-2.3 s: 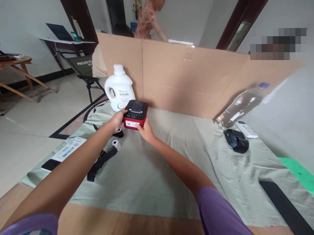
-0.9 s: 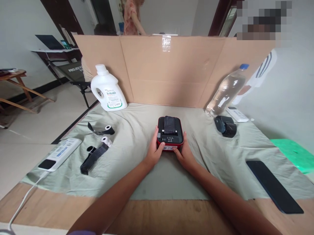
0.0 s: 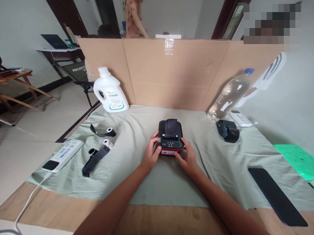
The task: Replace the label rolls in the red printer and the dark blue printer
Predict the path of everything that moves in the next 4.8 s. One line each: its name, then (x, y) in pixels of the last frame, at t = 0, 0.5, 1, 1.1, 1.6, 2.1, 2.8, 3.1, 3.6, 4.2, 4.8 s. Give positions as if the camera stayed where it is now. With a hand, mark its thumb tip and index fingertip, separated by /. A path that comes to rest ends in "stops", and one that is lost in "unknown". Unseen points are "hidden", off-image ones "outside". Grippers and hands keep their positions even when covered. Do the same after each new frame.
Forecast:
black label roll with white core: hidden hidden (170, 135) (170, 135) (169, 134) (167, 133) (137, 138) (111, 129) (116, 123) (119, 119) (119, 119)
left hand: (160, 146)/(161, 141) (157, 144)/(160, 141) (157, 145)/(160, 139) (156, 145)/(160, 139) (155, 145)/(160, 138) (155, 145)/(160, 137) (134, 139)/(137, 132) (114, 128)/(112, 124) unknown
right hand: (176, 152)/(181, 138) (177, 151)/(181, 138) (177, 152)/(180, 138) (180, 150)/(180, 138) (173, 128)/(170, 129) (170, 134)/(170, 132) (136, 141)/(137, 141) (123, 176)/(122, 158) (121, 192)/(116, 180) (123, 189)/(117, 173) (123, 187)/(117, 174)

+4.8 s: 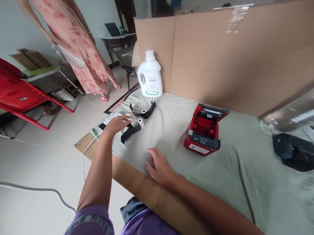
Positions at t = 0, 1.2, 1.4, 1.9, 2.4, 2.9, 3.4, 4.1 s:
red printer with black lid: (203, 134) (203, 134) (203, 134) (203, 134) (203, 134) (209, 135) stops
small black label roll: (130, 126) (207, 132) (206, 132) (202, 131) (202, 131) (204, 133) (206, 132) hidden
left hand: (133, 121)/(133, 119) (197, 152)/(204, 137) (197, 145)/(206, 142) (199, 135)/(201, 137) (199, 132)/(202, 135) (200, 131)/(201, 134) (203, 133)/(204, 136) (203, 125)/(203, 126)
right hand: (148, 163)/(146, 151) (212, 130)/(209, 125) (209, 128)/(205, 126) (206, 125)/(202, 125) (205, 128)/(202, 128) (227, 114)/(227, 111) (226, 126)/(221, 125) (220, 137)/(221, 125)

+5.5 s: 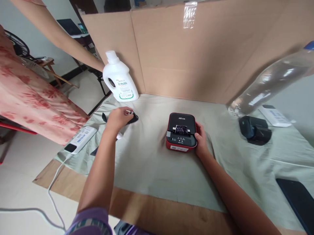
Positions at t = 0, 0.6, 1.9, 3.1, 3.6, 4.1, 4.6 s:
red printer with black lid: (181, 133) (181, 133) (181, 133) (181, 134) (156, 111) (127, 105) (125, 105)
black label roll with white core: (130, 115) (138, 134) stops
black label roll with curled strip: hidden (121, 123) (117, 128) stops
left hand: (132, 116)/(133, 113) (123, 120)/(119, 116) (171, 131)/(170, 123) (170, 135)/(170, 128) (141, 115)/(145, 108) (115, 105)/(119, 103) (112, 99)/(116, 97)
right hand: (194, 133)/(194, 122) (194, 132)/(194, 122) (193, 133)/(193, 120) (192, 144)/(192, 132) (157, 125)/(159, 114) unknown

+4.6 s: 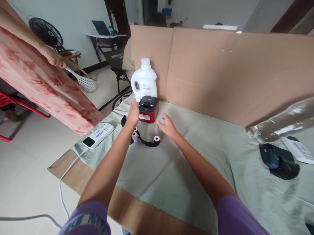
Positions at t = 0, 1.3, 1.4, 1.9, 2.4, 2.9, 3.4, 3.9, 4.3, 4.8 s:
dark blue printer: (279, 161) (279, 162) (267, 161) (202, 156) (203, 160) (199, 156) stops
left hand: (140, 103)/(142, 101) (214, 203)/(214, 183) (214, 206)/(214, 185) (214, 213)/(214, 193) (203, 181)/(202, 182) (190, 148)/(191, 149) (189, 150)/(188, 151) (194, 150)/(195, 140) (200, 136)/(194, 141) (201, 153)/(202, 152)
right hand: (158, 122)/(161, 112) (266, 154)/(279, 149) unknown

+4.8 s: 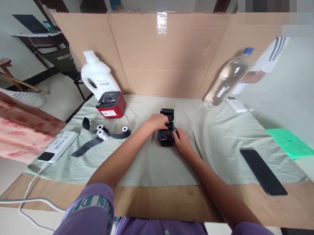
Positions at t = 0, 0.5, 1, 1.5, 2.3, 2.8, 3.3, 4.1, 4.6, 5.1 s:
white label roll with dark strip: (103, 134) (103, 134) (103, 134) (103, 134) (140, 137) (164, 131) (164, 126) (165, 131) (165, 134) hidden
black label roll with white core: (168, 126) (157, 120) (103, 145) stops
left hand: (167, 129)/(168, 127) (157, 125)/(157, 120) (107, 145)/(104, 146) (98, 134)/(94, 135) (139, 140)/(138, 131) (156, 138)/(156, 133) (168, 145)/(167, 150) (167, 142)/(166, 150) (167, 145)/(167, 154) (167, 145)/(167, 154)
right hand: (174, 132)/(172, 128) (174, 132)/(172, 128) (174, 132)/(173, 128) (173, 132)/(173, 128) (161, 131)/(158, 130) (162, 133)/(161, 121) (165, 124)/(163, 121) (169, 115)/(173, 107) (169, 126)/(168, 123) (167, 127)/(168, 120)

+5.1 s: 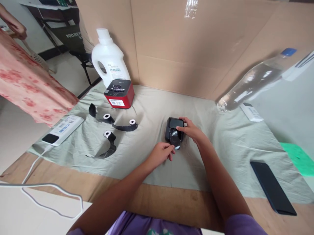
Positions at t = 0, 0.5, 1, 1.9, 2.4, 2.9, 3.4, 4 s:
dark blue printer: (175, 130) (175, 131) (174, 132) (174, 131) (174, 131) (174, 130) (210, 116) (233, 122)
left hand: (175, 145)/(174, 154) (166, 137)/(166, 146) (171, 124)/(170, 119) (171, 126)/(170, 118) (170, 126)/(169, 119) (169, 135)/(167, 126) (208, 120)/(205, 113) (232, 125)/(227, 118)
right hand: (176, 126)/(178, 119) (177, 126)/(178, 118) (179, 127)/(180, 117) (180, 128)/(179, 117) (181, 127)/(181, 118) (178, 141)/(180, 129) (213, 128)/(218, 115) (236, 131)/(238, 120)

